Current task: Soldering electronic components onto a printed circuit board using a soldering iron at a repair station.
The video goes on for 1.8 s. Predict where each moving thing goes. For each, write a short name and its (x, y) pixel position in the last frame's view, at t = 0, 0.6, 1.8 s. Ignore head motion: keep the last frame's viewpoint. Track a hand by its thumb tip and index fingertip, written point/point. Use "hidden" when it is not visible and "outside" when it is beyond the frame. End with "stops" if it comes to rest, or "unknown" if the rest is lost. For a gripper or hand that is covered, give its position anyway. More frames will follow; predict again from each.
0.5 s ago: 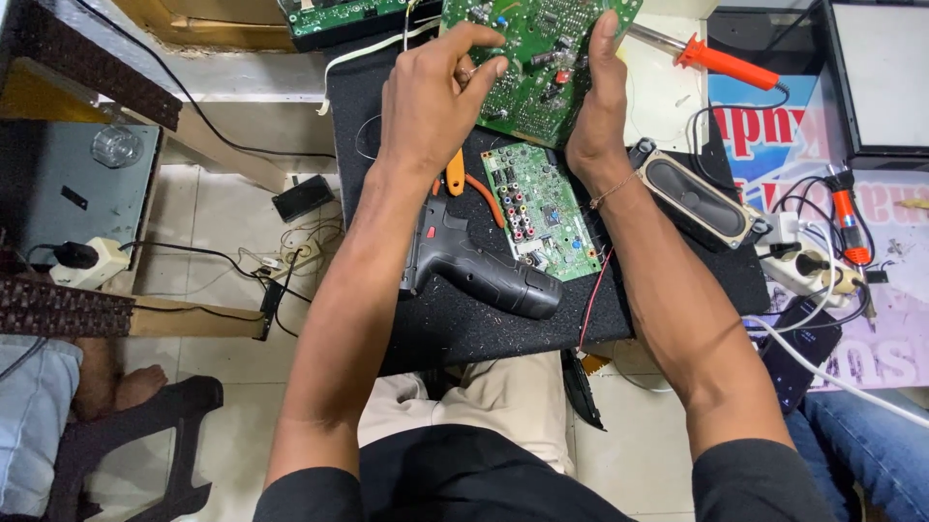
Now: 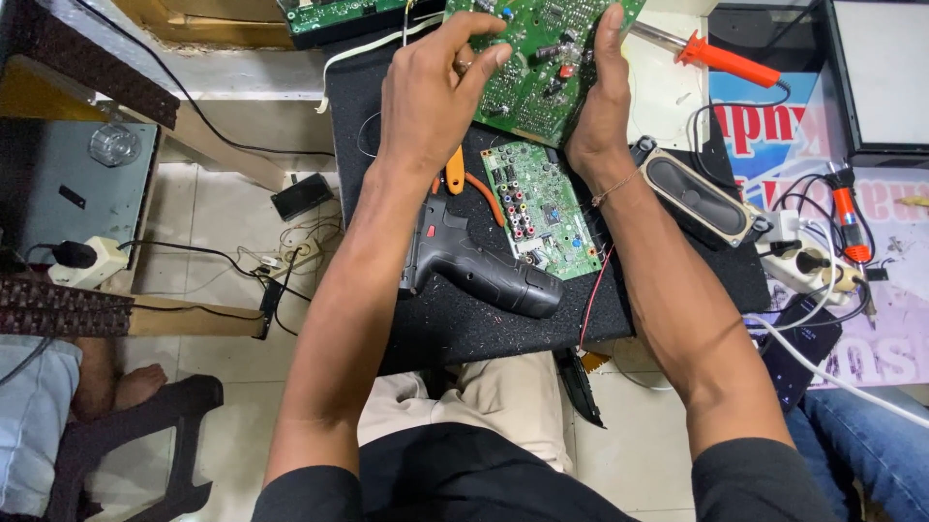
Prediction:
left hand: (505, 53)/(500, 34) (407, 8)/(425, 9) (453, 10)/(435, 53)
right hand: (613, 33)/(615, 7) (578, 35)/(628, 38) (580, 23)/(604, 79)

